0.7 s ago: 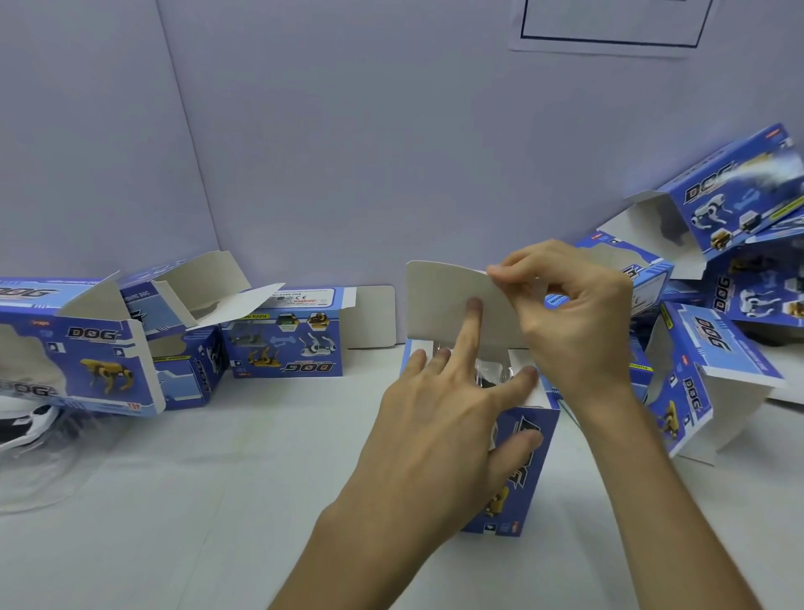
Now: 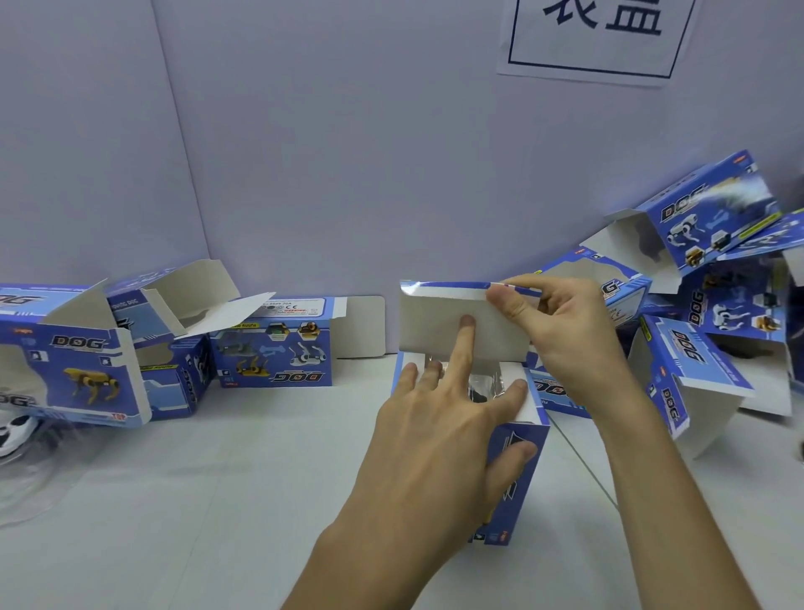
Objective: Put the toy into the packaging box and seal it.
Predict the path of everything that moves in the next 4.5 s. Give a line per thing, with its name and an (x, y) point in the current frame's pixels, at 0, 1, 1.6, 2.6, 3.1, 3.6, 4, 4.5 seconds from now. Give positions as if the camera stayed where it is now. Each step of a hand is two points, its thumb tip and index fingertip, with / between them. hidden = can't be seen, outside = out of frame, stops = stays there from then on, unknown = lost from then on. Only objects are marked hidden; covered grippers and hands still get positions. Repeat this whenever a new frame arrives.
blue DOG box with robot dog toy: (475, 443) (481, 436) (500, 447) (470, 438) (469, 443) stops
left hand: (524, 461)/(512, 413) (541, 446)/(533, 385) (579, 548)/(558, 480) (538, 502)/(531, 424) (542, 527)/(537, 420) (444, 378)/(452, 378) (461, 391)/(469, 362) (435, 385)/(453, 380)
right hand: (494, 281)/(489, 289) (461, 300)/(492, 311) (488, 303)/(512, 311) (475, 379)/(436, 358) (462, 383)/(437, 381) (478, 380)/(440, 381) (484, 385)/(453, 348) (480, 381)/(453, 340)

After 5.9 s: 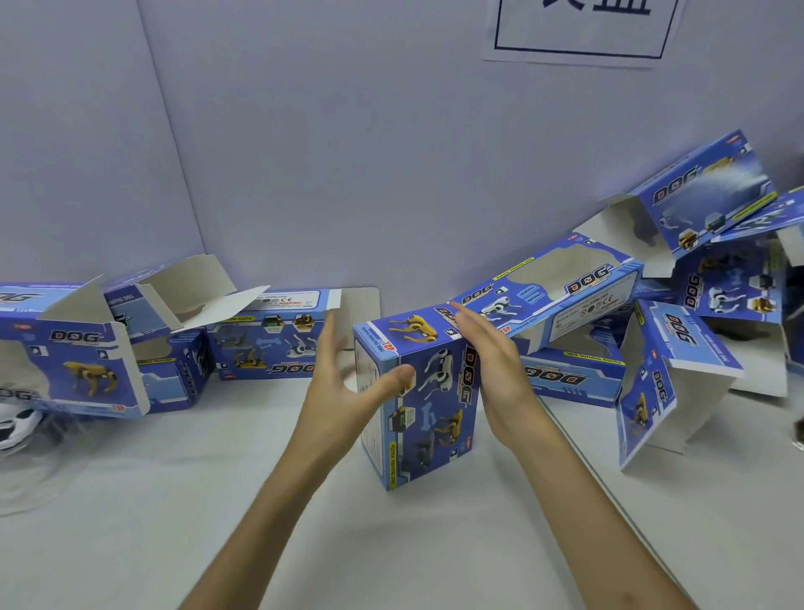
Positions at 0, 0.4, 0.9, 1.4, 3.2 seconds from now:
blue DOG box with robot dog toy: (418, 396) (417, 396) (413, 391) (427, 343) (385, 437)
left hand: (414, 367)/(361, 308) (384, 330)/(382, 341) (407, 342)/(382, 338) (369, 318)/(315, 308) (315, 296)/(339, 327)
right hand: (453, 314)/(444, 299) (460, 324)/(447, 312) (453, 313)/(477, 309) (465, 305)/(462, 286) (505, 418)/(478, 397)

